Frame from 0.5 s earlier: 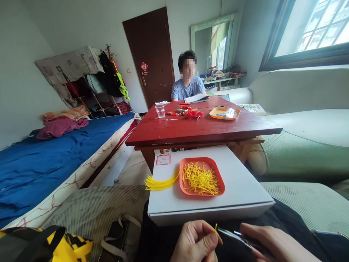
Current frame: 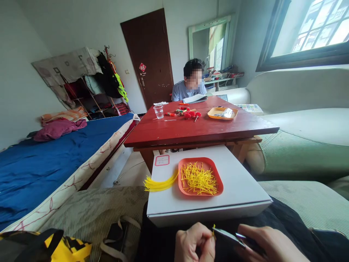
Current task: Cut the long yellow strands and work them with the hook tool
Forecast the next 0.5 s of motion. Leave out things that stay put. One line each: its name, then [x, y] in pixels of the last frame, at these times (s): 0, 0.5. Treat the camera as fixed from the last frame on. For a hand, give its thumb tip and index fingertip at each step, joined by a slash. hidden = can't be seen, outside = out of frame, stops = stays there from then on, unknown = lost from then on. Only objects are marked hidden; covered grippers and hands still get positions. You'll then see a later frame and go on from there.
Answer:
yellow strand: [214, 229] [208, 223]
left hand: [220, 236]/[213, 255] [211, 228]/[209, 242]

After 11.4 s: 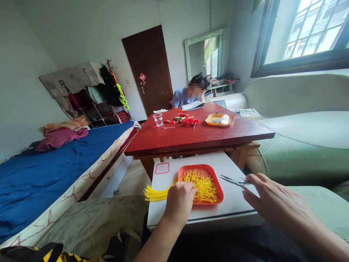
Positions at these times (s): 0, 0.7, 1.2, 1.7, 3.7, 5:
pink-handled cutting pliers: [240, 183] [230, 184] [230, 185] [232, 184] [229, 181] [229, 181]
red tray of yellow pieces: [200, 185] [197, 194] [198, 197] [203, 194] stops
left hand: [193, 189]/[198, 190] [171, 194]/[176, 191] [171, 197]/[176, 194] [166, 192]/[172, 191] unknown
right hand: [247, 188]/[247, 185] [237, 187]/[237, 192] [239, 188]/[236, 192] [235, 186]/[235, 190] unknown

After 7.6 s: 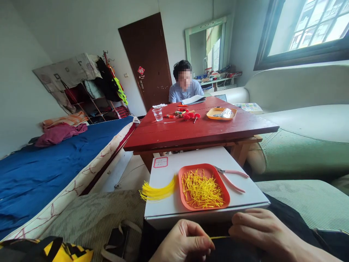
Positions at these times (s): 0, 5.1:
yellow strand: [219, 237] [206, 217]
left hand: [212, 242]/[210, 249] [200, 219]/[210, 224]
right hand: [241, 233]/[236, 249] [213, 229]/[204, 221]

